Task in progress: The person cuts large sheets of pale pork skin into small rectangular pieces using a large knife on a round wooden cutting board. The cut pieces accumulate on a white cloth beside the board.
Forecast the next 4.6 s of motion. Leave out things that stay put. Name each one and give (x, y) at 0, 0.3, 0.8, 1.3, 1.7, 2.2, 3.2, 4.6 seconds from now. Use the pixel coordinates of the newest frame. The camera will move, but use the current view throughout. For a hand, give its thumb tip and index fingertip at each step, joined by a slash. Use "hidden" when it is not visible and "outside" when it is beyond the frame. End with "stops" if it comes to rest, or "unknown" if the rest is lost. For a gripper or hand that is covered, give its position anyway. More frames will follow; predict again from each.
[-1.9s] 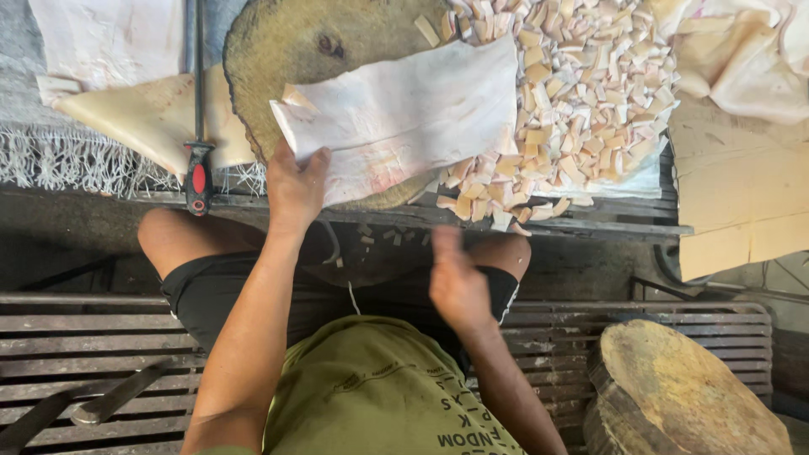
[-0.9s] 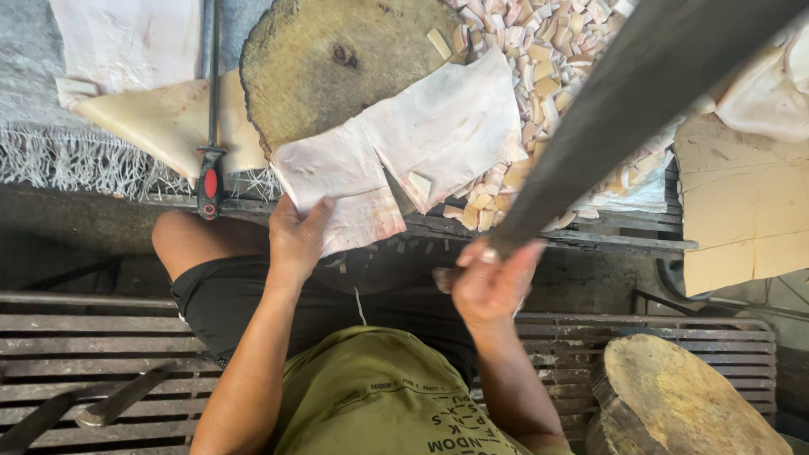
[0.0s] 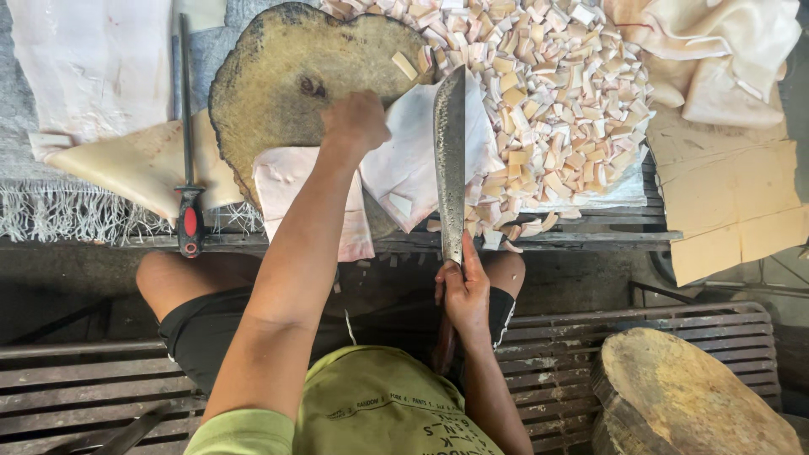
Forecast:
large machete-like knife: (451, 190) (458, 188) (397, 199) (443, 189) (424, 171) (443, 170) (436, 160) (415, 139)
large pale pork skin sheet: (421, 149) (414, 126) (276, 84) stops
rectangular pinkish pork skin slab: (310, 202) (310, 202) (310, 202) (310, 202) (310, 202) (322, 204) (377, 167) (386, 170)
left hand: (384, 131)/(371, 108) (393, 92)/(389, 89) (211, 94)/(197, 82) (393, 121)/(401, 100) (301, 203)/(234, 181) (298, 217)/(281, 218) (365, 143)/(367, 119) (388, 150)/(382, 133)
right hand: (449, 267)/(465, 231) (453, 267)/(471, 229) (429, 282)/(430, 245) (454, 272)/(462, 236) (449, 255)/(452, 219) (454, 244)/(462, 211) (452, 256)/(463, 223) (435, 221)/(442, 178)

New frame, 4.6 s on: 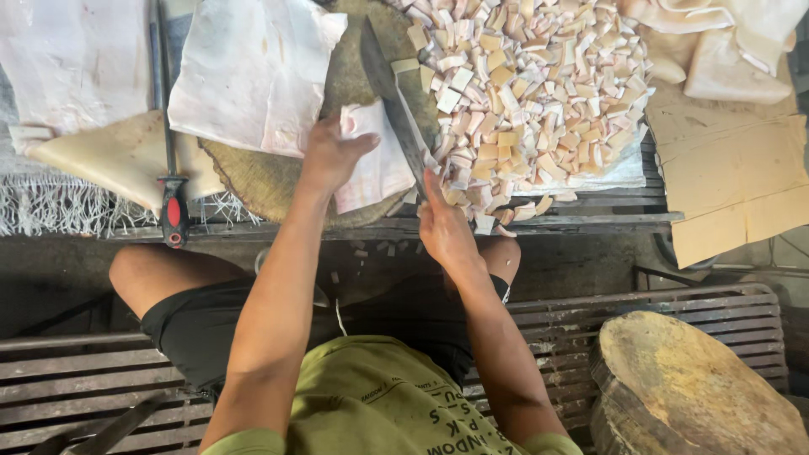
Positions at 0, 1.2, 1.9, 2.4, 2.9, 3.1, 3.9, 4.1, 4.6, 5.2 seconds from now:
large machete-like knife: (404, 124) (421, 150) (433, 152) (427, 168) (452, 164) (435, 167) (399, 158) (643, 152) (393, 158) (373, 112)
rectangular pinkish pork skin slab: (373, 155) (344, 168) (363, 156) (342, 158) (366, 171) (364, 171) (372, 175) (373, 173) (375, 176) (376, 194)
left hand: (377, 135)/(370, 118) (333, 148)/(328, 136) (355, 141)/(346, 126) (357, 161)/(367, 134) (382, 156)/(404, 126) (378, 154)/(373, 111) (347, 148)/(338, 137) (346, 143)/(337, 135) (359, 151)/(354, 134) (388, 174)/(384, 155)
right hand: (428, 208)/(433, 164) (438, 248)/(450, 210) (443, 239)/(456, 205) (440, 258)/(452, 222) (456, 263)/(472, 226) (445, 261)/(457, 226) (431, 257)/(434, 218) (508, 262)/(547, 247) (422, 242)/(426, 198) (413, 208)/(414, 165)

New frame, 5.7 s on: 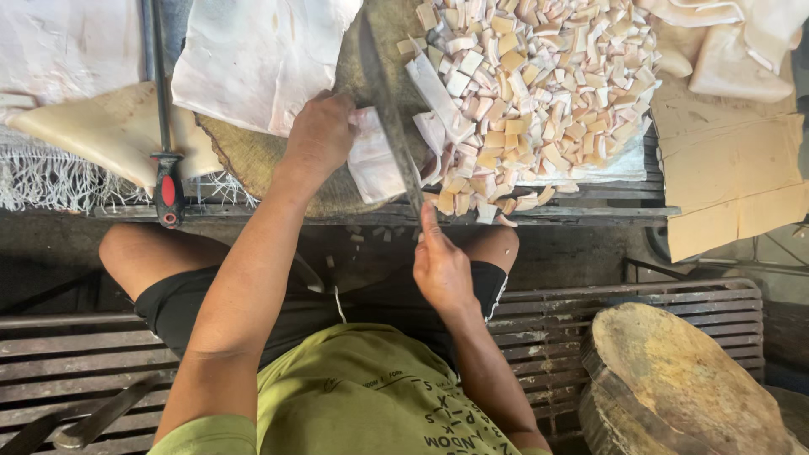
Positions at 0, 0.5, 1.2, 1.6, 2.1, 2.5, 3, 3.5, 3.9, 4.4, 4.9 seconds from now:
large machete-like knife: (397, 139) (419, 148) (388, 163) (400, 152) (438, 136) (489, 132) (409, 148) (406, 151) (406, 122) (385, 152) (396, 160)
rectangular pinkish pork skin slab: (377, 157) (388, 155) (331, 190) (329, 186) (384, 158) (367, 164) (368, 160) (374, 181) (375, 156) (369, 163) (370, 165)
left hand: (355, 120)/(350, 109) (393, 134)/(370, 107) (308, 175)/(302, 164) (306, 174)/(302, 162) (351, 156)/(345, 150) (341, 173)/(328, 170) (354, 158)/(341, 155) (361, 197)/(355, 180) (358, 163)/(348, 143) (359, 163)/(336, 146) (359, 170)/(336, 145)
right hand: (421, 244)/(430, 203) (430, 240)/(442, 202) (415, 250)/(421, 212) (426, 268)/(436, 229) (449, 226)/(460, 190) (482, 248)/(511, 213) (432, 247)/(441, 206) (437, 245)/(440, 207) (429, 200)/(434, 165) (419, 246)/(421, 207) (428, 258)/(432, 218)

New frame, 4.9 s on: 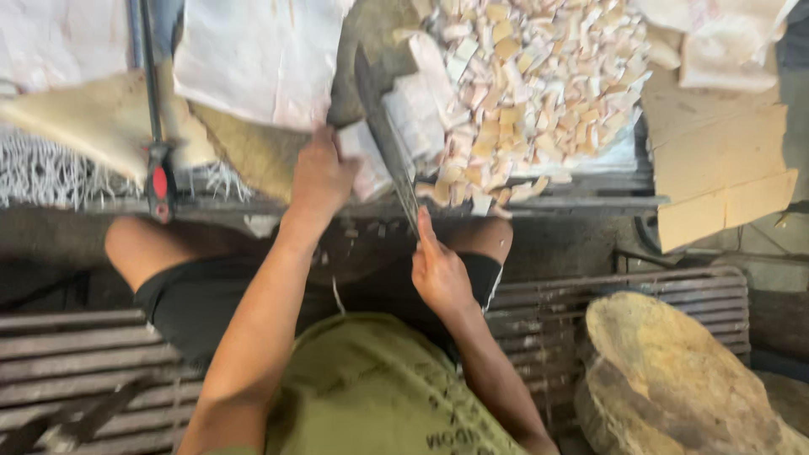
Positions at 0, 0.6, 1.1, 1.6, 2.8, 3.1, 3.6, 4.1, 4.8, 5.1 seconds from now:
large machete-like knife: (391, 152) (376, 157) (468, 159) (476, 174) (469, 163) (474, 167) (467, 162) (472, 159) (487, 164) (451, 154)
long narrow pork skin strip: (437, 78) (437, 78) (437, 78) (437, 78) (437, 78) (437, 78) (437, 78) (437, 78) (441, 86) (367, 148)
pink-streaked pork skin strip: hidden hidden (388, 167) (388, 158) (401, 135) hidden hidden hidden (317, 79) (317, 79)
left hand: (354, 163)/(330, 137) (335, 184)/(322, 144) (364, 170)/(411, 101) (354, 174)/(438, 126) (372, 147)/(388, 96) (350, 123)/(373, 88) (364, 140)/(383, 78) (333, 62)/(334, 31) (426, 79)/(418, 81) (332, 158)/(316, 146)
right hand: (424, 251)/(427, 210) (408, 259)/(411, 214) (460, 238)/(481, 197) (461, 244)/(485, 212) (452, 232)/(473, 199) (459, 236)/(482, 203) (455, 235)/(473, 199) (458, 232)/(479, 196) (466, 240)/(493, 204) (447, 241)/(466, 202)

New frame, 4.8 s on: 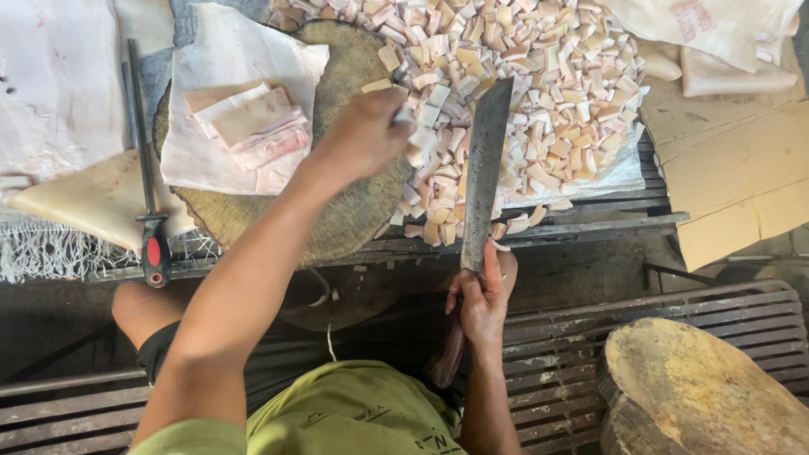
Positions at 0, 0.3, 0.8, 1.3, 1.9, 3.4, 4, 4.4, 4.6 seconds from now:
large machete-like knife: (480, 196) (443, 190) (435, 164) (401, 178) (423, 178) (396, 183) (419, 187) (417, 178) (452, 168)
long narrow pork skin strip: (415, 133) (352, 197) (369, 197) (365, 199) (368, 198) (372, 198) (360, 197) hidden hidden
left hand: (406, 124)/(400, 126) (323, 207)/(308, 195) (352, 219)/(351, 195) (348, 225)/(341, 206) (351, 222)/(346, 198) (357, 196)/(357, 190) (343, 193)/(334, 177) (282, 147)/(277, 109) (285, 136)/(279, 107)
right hand: (466, 275)/(491, 236) (446, 277)/(463, 236) (453, 271)/(468, 233) (436, 277)/(437, 240) (445, 271)/(452, 232) (435, 280)/(438, 241) (444, 295)/(454, 256) (449, 268)/(455, 234) (466, 257)/(476, 223)

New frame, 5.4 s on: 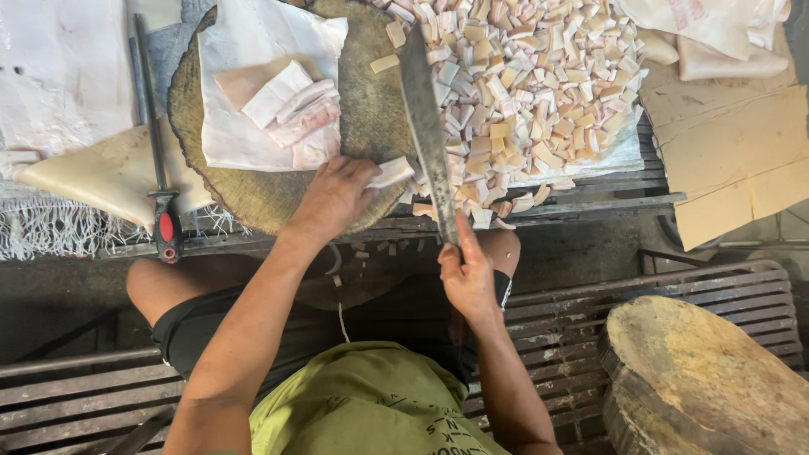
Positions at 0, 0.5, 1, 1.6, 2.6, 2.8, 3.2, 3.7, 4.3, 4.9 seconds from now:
large machete-like knife: (432, 152) (410, 159) (416, 152) (456, 133) (451, 142) (435, 149) (439, 154) (421, 150) (470, 130) (441, 144)
pink-streaked pork skin strip: (306, 124) (306, 124) (306, 124) (306, 124) (326, 117) (330, 122) (387, 179) (382, 186) (394, 171) (388, 172)
left hand: (376, 194)/(376, 172) (360, 205)/(357, 179) (369, 198)/(367, 177) (378, 193)/(373, 168) (307, 149)/(297, 130) (322, 161)/(307, 136) (363, 205)/(366, 179) (358, 208)/(364, 187) (372, 196)/(376, 182) (366, 197)/(370, 179)
right hand: (448, 250)/(462, 210) (440, 263)/(446, 221) (448, 258)/(453, 219) (464, 264)/(481, 227) (457, 240)/(470, 204) (448, 246)/(458, 212) (459, 262)/(470, 225) (451, 260)/(461, 221) (472, 262)/(492, 225) (446, 270)/(462, 232)

